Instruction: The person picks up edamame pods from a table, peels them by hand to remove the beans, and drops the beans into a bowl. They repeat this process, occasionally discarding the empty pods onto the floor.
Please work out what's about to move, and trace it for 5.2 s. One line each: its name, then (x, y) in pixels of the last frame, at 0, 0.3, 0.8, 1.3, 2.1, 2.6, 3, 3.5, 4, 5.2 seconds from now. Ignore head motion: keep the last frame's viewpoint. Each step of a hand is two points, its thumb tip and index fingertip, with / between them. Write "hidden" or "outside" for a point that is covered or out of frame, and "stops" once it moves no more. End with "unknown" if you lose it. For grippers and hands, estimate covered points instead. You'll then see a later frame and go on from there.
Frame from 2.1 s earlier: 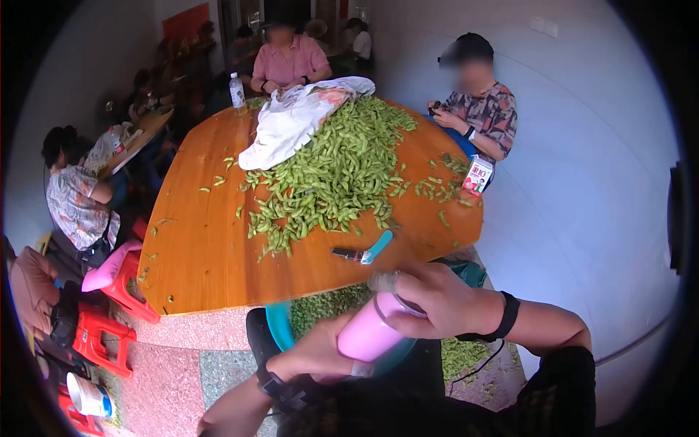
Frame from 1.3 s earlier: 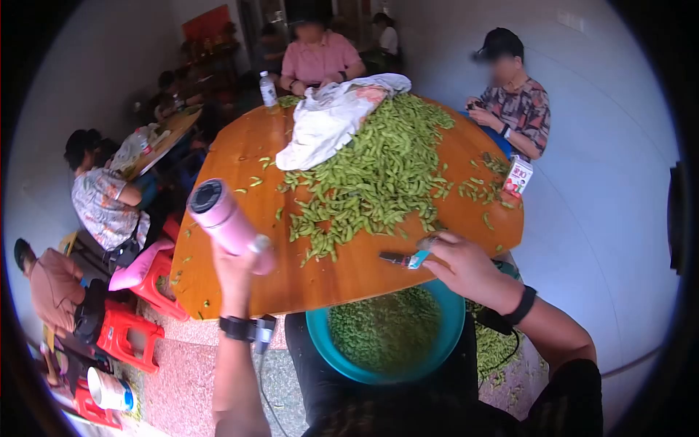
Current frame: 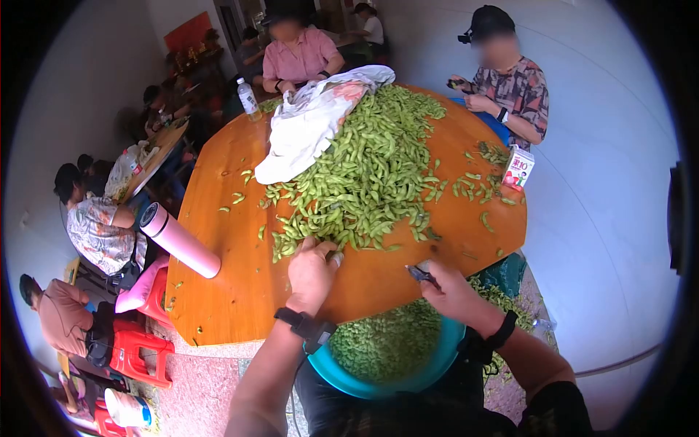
shelling tool with teal handle: (423, 276) (401, 304) (410, 339) (420, 340) (423, 347) (516, 312) (463, 324) (416, 339) (420, 346) (414, 353)
green edamame pod: hidden (374, 286) (402, 329) (413, 332) (410, 344) hidden hidden hidden hidden hidden
green edamame pod: hidden hidden hidden hidden hidden hidden hidden (405, 334) (410, 349) (404, 355)
left hand: (338, 258)/(331, 248) (370, 297)/(373, 285) (394, 337)/(398, 325) (398, 353)/(407, 325) (403, 343)/(409, 333) (322, 281)/(317, 280) (316, 282)/(312, 278) (394, 347)/(408, 328) (402, 357)/(409, 341) (399, 359)/(403, 342)
right hand: (423, 283)/(420, 277) (410, 315)/(401, 309) (416, 348)/(414, 351) (430, 354)/(429, 350) (421, 353)/(418, 348) (514, 317)/(515, 316) (463, 329)/(459, 315) (423, 349)/(425, 356) (430, 357)/(421, 358) (419, 365)/(421, 372)

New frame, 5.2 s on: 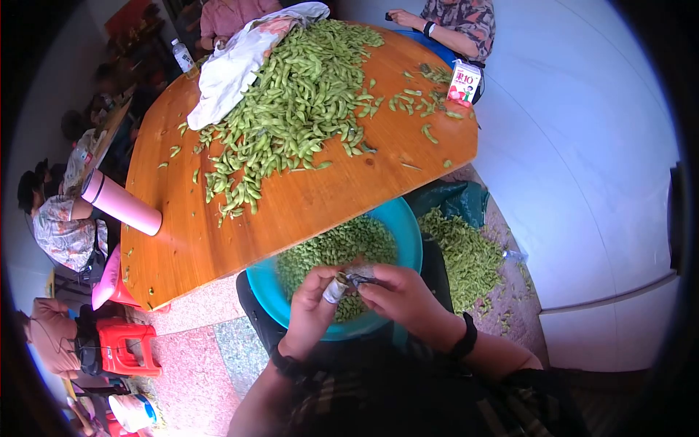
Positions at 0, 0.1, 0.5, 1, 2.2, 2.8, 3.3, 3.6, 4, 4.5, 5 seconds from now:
shelling tool with teal handle: (362, 280) (362, 280) (369, 261) (366, 273) (383, 269) (365, 273) (371, 264) (471, 233) (462, 267) (473, 282) (469, 276)
green edamame pod: (343, 279) (344, 280) (322, 270) (342, 273) (360, 270) (351, 279) (355, 267) hidden hidden hidden hidden
left hand: (340, 286)/(342, 265) (340, 289)/(342, 270) (300, 272)/(309, 270) (332, 279)/(331, 270) (347, 277)/(347, 276) (349, 282)/(350, 276) (350, 278)/(354, 279) (318, 273)/(321, 265) (368, 298)/(369, 295) (373, 301)/(373, 296) (236, 331)/(234, 322)
right hand: (361, 289)/(365, 298) (362, 287)/(362, 295) (373, 271)/(365, 273) (353, 280)/(351, 276) (371, 269)/(383, 272) (357, 283)/(369, 285) (364, 267)/(374, 265) (465, 239)/(469, 219) (459, 270)/(460, 264) (470, 284)/(473, 281) (465, 279)/(467, 274)

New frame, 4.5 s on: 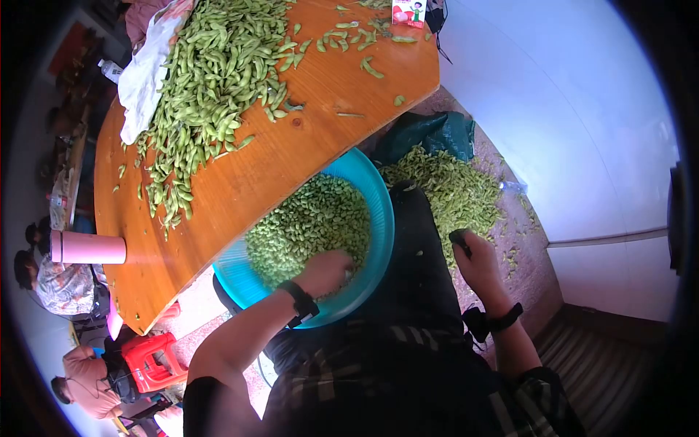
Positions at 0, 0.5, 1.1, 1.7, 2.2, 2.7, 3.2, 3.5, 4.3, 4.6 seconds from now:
shelling tool with teal handle: (461, 241) (456, 232) (452, 260) (451, 249) (456, 246) (468, 232) (393, 233) (255, 235) (259, 257) (267, 255)
green edamame pod: hidden hidden hidden hidden hidden hidden hidden (205, 222) (241, 252) (257, 260)
left hand: (348, 275)/(348, 268) (217, 336)/(213, 327) (349, 258)/(356, 250) (354, 204)/(351, 197) (312, 215)/(312, 212) (217, 340)/(213, 346) (188, 211)/(181, 216) (208, 238)/(201, 222) (248, 266)/(236, 250) (250, 262)/(253, 252)
right hand: (456, 244)/(460, 240) (452, 237)/(454, 229) (449, 264)/(453, 263) (450, 253)/(450, 248) (453, 249)/(454, 244) (468, 235)/(466, 230) (390, 238)/(387, 221) (254, 242)/(248, 232) (253, 266)/(257, 271) (267, 263)/(267, 267)

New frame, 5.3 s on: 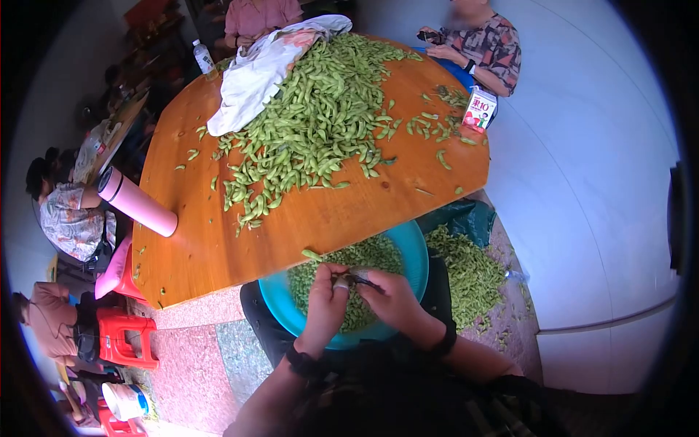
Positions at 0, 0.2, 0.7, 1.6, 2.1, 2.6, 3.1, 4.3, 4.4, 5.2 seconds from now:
shelling tool with teal handle: (366, 282) (369, 282) (494, 248) (374, 283) (367, 281) (369, 284) (397, 269) (362, 283) (363, 286) (363, 299)
green edamame pod: (311, 255) (311, 255) (311, 255) (356, 273) (350, 283) (354, 281) (381, 266) hidden hidden hidden
green edamame pod: hidden hidden hidden hidden hidden hidden hidden (346, 274) (347, 276) (350, 296)
left hand: (341, 280)/(346, 270) (342, 283)/(350, 265) (315, 277)/(318, 262) (351, 287)/(354, 264) (342, 282)/(352, 271) (347, 285)/(353, 276) (345, 291)/(358, 281) (341, 286)/(344, 264) (342, 288)/(345, 267) (344, 295)/(351, 285)
right hand: (361, 287)/(353, 275) (365, 289)/(358, 278) (486, 254)/(480, 249) (367, 290)/(369, 294) (367, 287)/(361, 291) (365, 294)/(361, 295) (394, 277)/(389, 266) (357, 290)/(359, 299) (355, 293)/(356, 300) (359, 306)/(351, 304)

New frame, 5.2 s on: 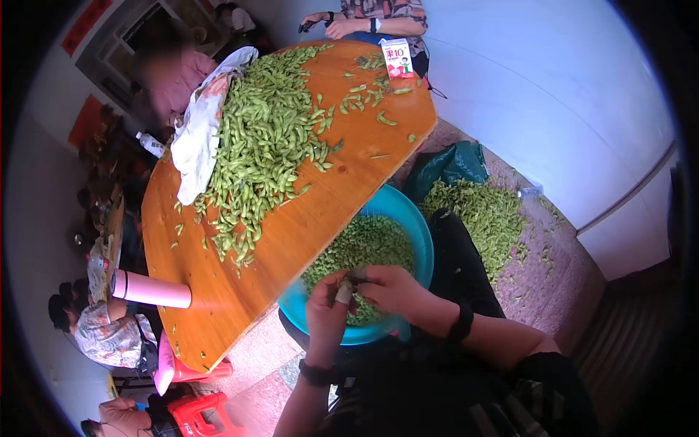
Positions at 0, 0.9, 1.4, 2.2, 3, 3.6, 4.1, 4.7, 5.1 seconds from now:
shelling tool with teal handle: (362, 281) (380, 265) (380, 263) (390, 231) (356, 259) (361, 258) (371, 253) (453, 189) (414, 212)
green edamame pod: (349, 283) (350, 269) (365, 274) hidden hidden hidden hidden hidden hidden
green edamame pod: hidden hidden hidden hidden (335, 256) (343, 260) (359, 250) hidden hidden
left hand: (344, 285)/(348, 273) (337, 281)/(335, 264) (355, 283)/(362, 277) (259, 237)/(252, 232) (340, 268)/(330, 250) (340, 268)/(340, 256) (350, 258)/(352, 243) (297, 228)/(294, 226) (269, 213)/(264, 213)
right hand: (361, 289)/(353, 290) (368, 276)/(381, 276) (373, 276)/(382, 272) (387, 236)/(375, 227) (352, 267)/(353, 269) (361, 264)/(355, 266) (374, 257)/(373, 256) (449, 192)/(447, 189) (412, 216)/(404, 206)

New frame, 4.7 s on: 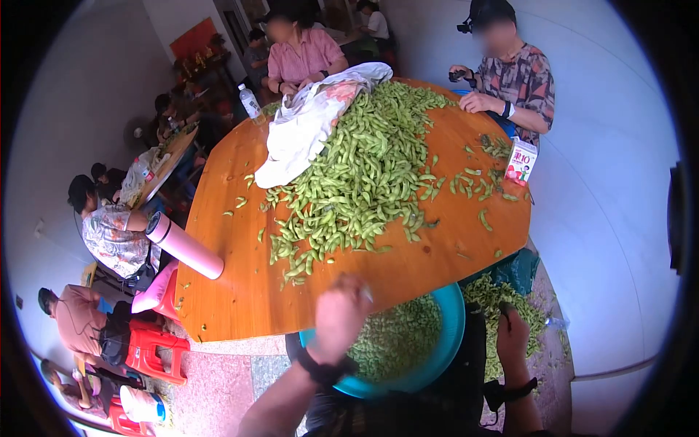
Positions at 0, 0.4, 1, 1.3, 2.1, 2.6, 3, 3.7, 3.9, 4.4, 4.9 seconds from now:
shelling tool with teal handle: (506, 316) (466, 322) (416, 337) (407, 337) (417, 328) (411, 332) (409, 343) (510, 321) (492, 327) (411, 321) (407, 338)
green edamame pod: hidden hidden hidden hidden hidden hidden hidden hidden hidden (396, 316) (396, 347)
left hand: (366, 290)/(364, 286) (344, 255)/(338, 251) (395, 340)/(402, 318) (389, 341)/(397, 323) (367, 329)/(374, 319) (382, 332)/(392, 321) (384, 338)/(389, 329) (332, 257)/(330, 252) (332, 238)/(331, 233) (388, 326)/(396, 304) (387, 346)/(394, 325)
right hand: (501, 317)/(501, 312) (463, 326)/(461, 313) (410, 342)/(408, 347) (405, 344)/(398, 347) (412, 335)/(405, 330) (398, 338)/(404, 339) (398, 342)/(411, 343) (505, 325)/(507, 318) (489, 332)/(490, 326) (410, 329)/(408, 339) (406, 345)/(401, 350)

